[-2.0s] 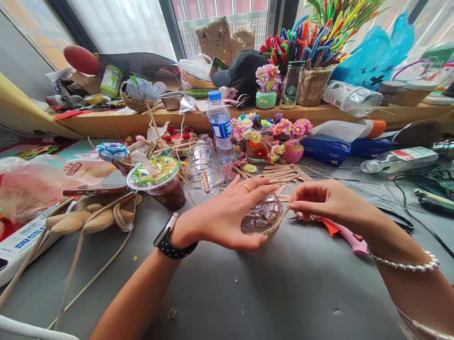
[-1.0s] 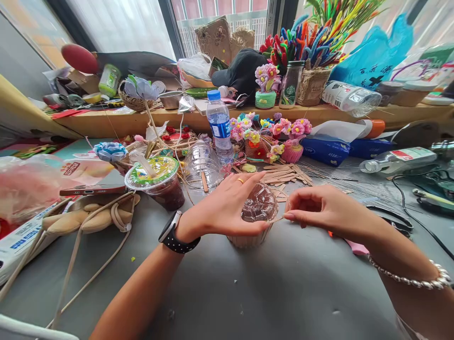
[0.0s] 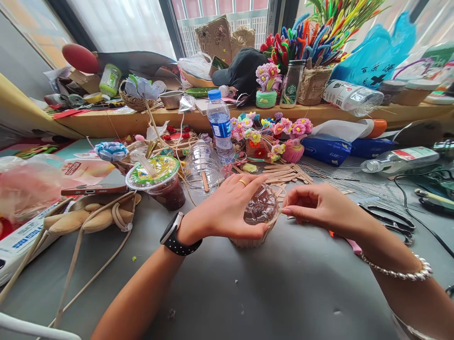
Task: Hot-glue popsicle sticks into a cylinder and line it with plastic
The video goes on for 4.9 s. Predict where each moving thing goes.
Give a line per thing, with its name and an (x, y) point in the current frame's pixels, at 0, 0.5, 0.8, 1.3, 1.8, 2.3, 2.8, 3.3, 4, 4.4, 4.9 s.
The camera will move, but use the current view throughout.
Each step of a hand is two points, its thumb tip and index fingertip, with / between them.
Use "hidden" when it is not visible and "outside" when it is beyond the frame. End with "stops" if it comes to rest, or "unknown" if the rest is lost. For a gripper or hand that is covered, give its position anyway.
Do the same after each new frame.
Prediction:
popsicle-stick basket with clear plastic liner: (255, 215) (255, 215) (255, 215) (255, 215) (255, 215) (255, 215) (254, 214) (254, 215) (247, 222) (246, 227) (246, 227)
piece of jute twine: (278, 214) (276, 214) (277, 214) (277, 214) (276, 214) (278, 213) (278, 211) (281, 203) (291, 199) (284, 205) (275, 209)
left hand: (268, 229)/(272, 181) (267, 228)/(272, 180) (267, 229)/(271, 181) (267, 230)/(271, 181) (268, 230)/(271, 182) (266, 230)/(272, 184) (266, 230)/(270, 179) (255, 236)/(264, 180) (272, 221)/(275, 192) (281, 202)/(277, 206) (277, 198)/(278, 200)
right hand: (284, 215)/(289, 215) (281, 213)/(287, 214) (281, 213)/(286, 213) (280, 212)/(287, 214) (281, 213)/(286, 214) (283, 212)/(285, 211) (281, 210)/(284, 210) (285, 198)/(290, 205) (299, 182)/(294, 187) (299, 190)/(284, 184) (290, 209)/(282, 216)

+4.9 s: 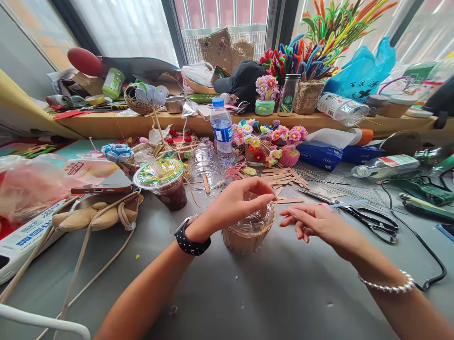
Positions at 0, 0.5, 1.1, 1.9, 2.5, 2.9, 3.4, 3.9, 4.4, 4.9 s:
pink hot glue gun: (325, 207) hidden hidden (319, 215) (332, 201) (328, 206) (327, 209) (328, 210) (328, 209) (331, 208)
piece of jute twine: (275, 206) (271, 194) (276, 204) (276, 213) (277, 211) (272, 206) (271, 205) stops
left hand: (276, 196)/(276, 198) (281, 203)/(274, 197) (279, 199)/(258, 187) (276, 205)/(276, 203) (276, 205)/(277, 196) (273, 202)/(274, 191) stops
right hand: (288, 208)/(280, 215) (299, 181)/(272, 185) (284, 208)/(266, 191) (318, 224)/(332, 229) (320, 213)/(337, 206) (319, 218)/(336, 227) (318, 221)/(333, 228) (321, 221)/(335, 232) (322, 221)/(336, 232) (325, 219)/(336, 228)

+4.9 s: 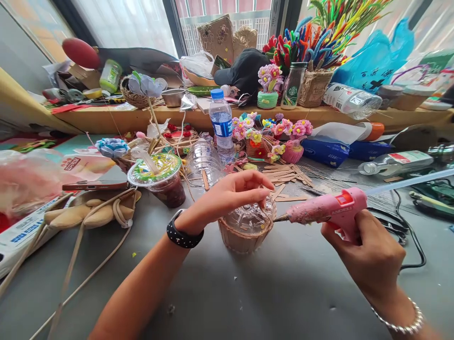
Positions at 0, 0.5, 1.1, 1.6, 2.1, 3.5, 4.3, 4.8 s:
pink hot glue gun: (336, 208) (342, 206) (340, 205) (343, 202) (346, 202) (350, 198) (343, 194) (340, 185)
right hand: (329, 219)/(341, 229) (331, 216)/(344, 227) (335, 217)/(351, 231) (332, 215)/(343, 225) (331, 213)/(343, 225) (328, 213)/(339, 221) (323, 207)/(334, 215) (316, 201)/(329, 204)

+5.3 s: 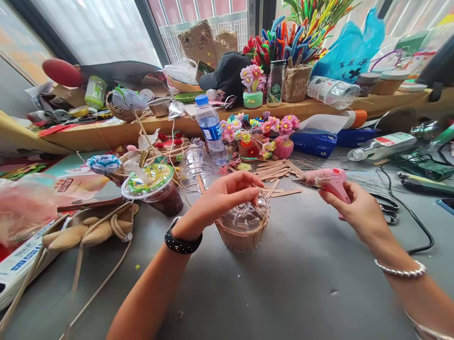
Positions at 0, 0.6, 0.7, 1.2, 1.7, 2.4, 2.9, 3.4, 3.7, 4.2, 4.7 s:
pink hot glue gun: (328, 181) (316, 207) (311, 213) stops
piece of jute twine: (265, 197) (265, 198) (264, 198) (265, 195) (275, 205) (273, 209) (274, 207) (271, 204) (271, 204) (269, 200) (270, 195)
left hand: (262, 193)/(265, 190) (260, 191)/(263, 189) (262, 192)/(263, 187) (271, 203)/(270, 177) (271, 237)/(257, 181) (261, 231)/(262, 182) (265, 219)/(262, 183) stops
right hand: (321, 192)/(331, 193) (313, 214)/(332, 210) (312, 206)/(324, 200) (262, 197)/(268, 203) (276, 198)/(283, 200) (281, 208)/(288, 204) (278, 204)/(284, 202) (274, 202)/(281, 201) (273, 202)/(279, 200) (274, 198)/(278, 198) (272, 196)/(276, 196)

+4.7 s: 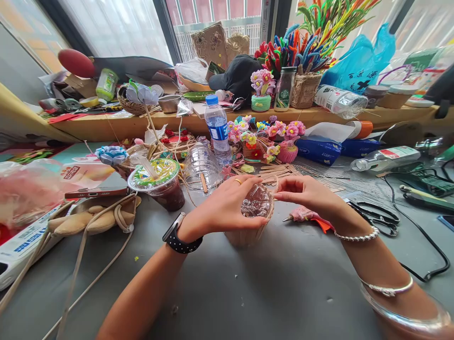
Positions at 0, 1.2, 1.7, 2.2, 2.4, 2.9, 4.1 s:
left hand: (267, 222)/(265, 182) (267, 225)/(262, 178) (253, 235)/(258, 182) (270, 218)/(268, 179) (268, 217)/(265, 181) (267, 216)/(264, 181) (244, 229)/(257, 181)

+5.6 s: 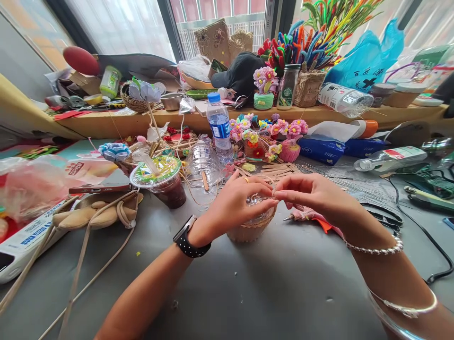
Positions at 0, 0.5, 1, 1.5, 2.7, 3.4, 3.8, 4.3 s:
pink hot glue gun: (314, 217) (314, 217) (321, 213) (330, 202) (331, 209) (334, 209) stops
piece of jute twine: (273, 195) (269, 194) (264, 187) (258, 181) stops
left hand: (277, 203)/(275, 201) (273, 188)/(271, 193) (269, 188)/(267, 193) (267, 183)/(265, 199) stops
right hand: (277, 195)/(275, 199) (277, 202)/(265, 199) (324, 225)/(345, 234) (325, 214)/(332, 212) (323, 219)/(335, 230) (325, 218)/(334, 228) (327, 218)/(332, 219) (327, 216)/(331, 216)

